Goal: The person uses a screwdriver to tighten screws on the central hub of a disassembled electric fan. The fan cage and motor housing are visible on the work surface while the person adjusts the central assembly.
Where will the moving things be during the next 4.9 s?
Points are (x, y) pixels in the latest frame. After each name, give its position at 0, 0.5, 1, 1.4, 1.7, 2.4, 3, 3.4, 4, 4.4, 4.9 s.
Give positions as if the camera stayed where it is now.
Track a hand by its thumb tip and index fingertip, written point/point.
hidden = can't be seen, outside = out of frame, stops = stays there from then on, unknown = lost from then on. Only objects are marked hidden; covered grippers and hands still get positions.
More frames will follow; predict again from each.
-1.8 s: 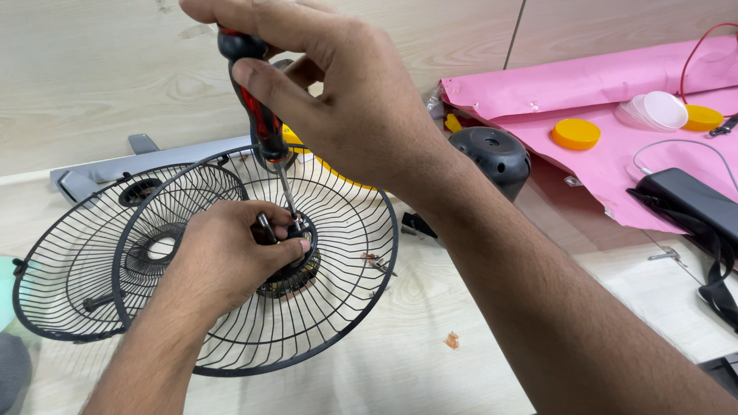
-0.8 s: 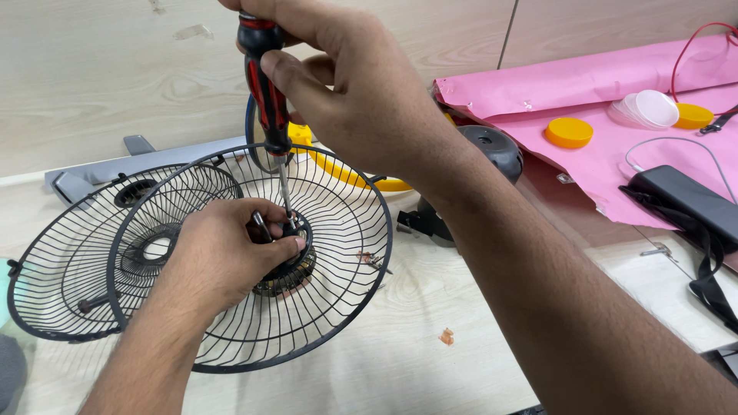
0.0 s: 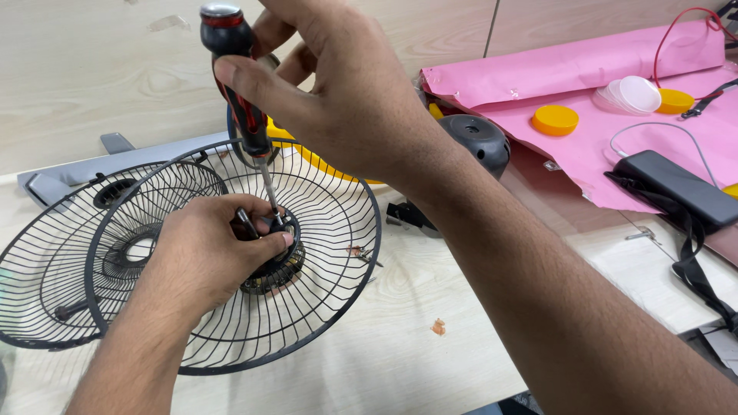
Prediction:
left hand: (292, 244)/(267, 227) (289, 248)/(274, 222) (293, 245)/(266, 225) (295, 240)/(272, 218) (292, 244)/(268, 228) (291, 240)/(265, 223) (296, 242)/(270, 221) (292, 245)/(267, 226) (295, 247)/(269, 231) (303, 255)/(271, 240) (301, 253)/(269, 237)
right hand: (239, 79)/(243, 48) (246, 61)/(222, 22) (252, 59)/(214, 15) (241, 62)/(209, 20) (219, 80)/(187, 12) (240, 58)/(233, 42) (206, 51)/(194, 45) (208, 63)/(214, 59) (217, 69)/(228, 32) (216, 66)/outside (224, 69)/(198, 8)

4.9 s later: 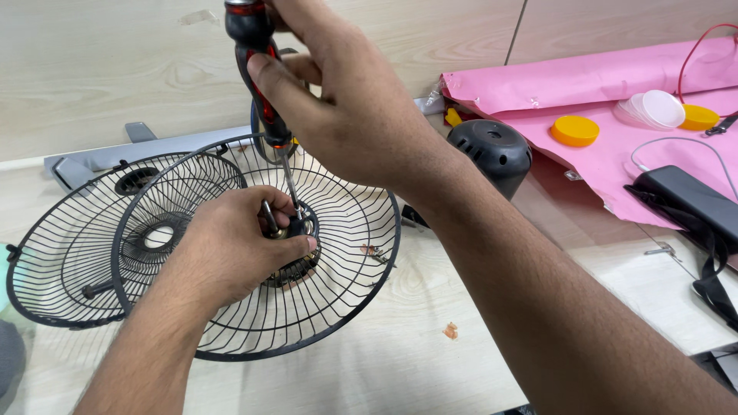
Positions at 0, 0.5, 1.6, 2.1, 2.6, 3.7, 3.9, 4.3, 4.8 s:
red and black screwdriver: (271, 111) (281, 109) (276, 107) (279, 109) (273, 107) (269, 114) (273, 116) (267, 126) (270, 126)
right hand: (260, 63)/(239, 3) (290, 70)/(268, 26) (248, 72)/outside (252, 56)/outside (277, 67)/outside (225, 77)/outside (270, 68)/outside (242, 84)/(207, 18) (248, 69)/outside

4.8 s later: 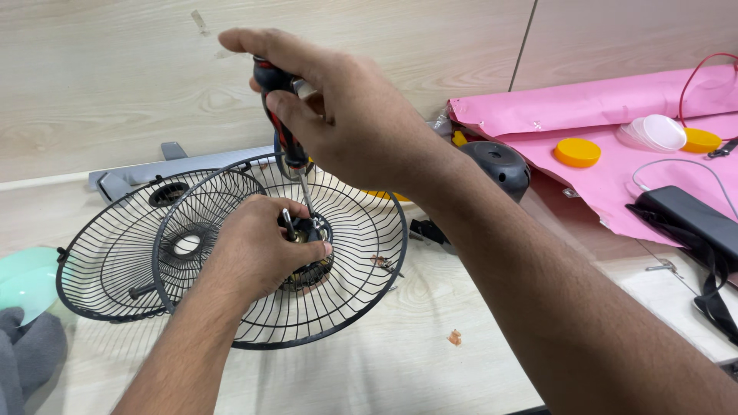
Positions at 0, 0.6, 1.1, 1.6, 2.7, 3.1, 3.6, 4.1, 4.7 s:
right hand: (275, 96)/(227, 32) (299, 92)/(262, 21) (279, 104)/(251, 36) (269, 108)/(231, 39) (267, 111)/(236, 63) (302, 96)/(257, 43) (290, 113)/(275, 55) (291, 109)/(262, 54) (286, 94)/(251, 40)

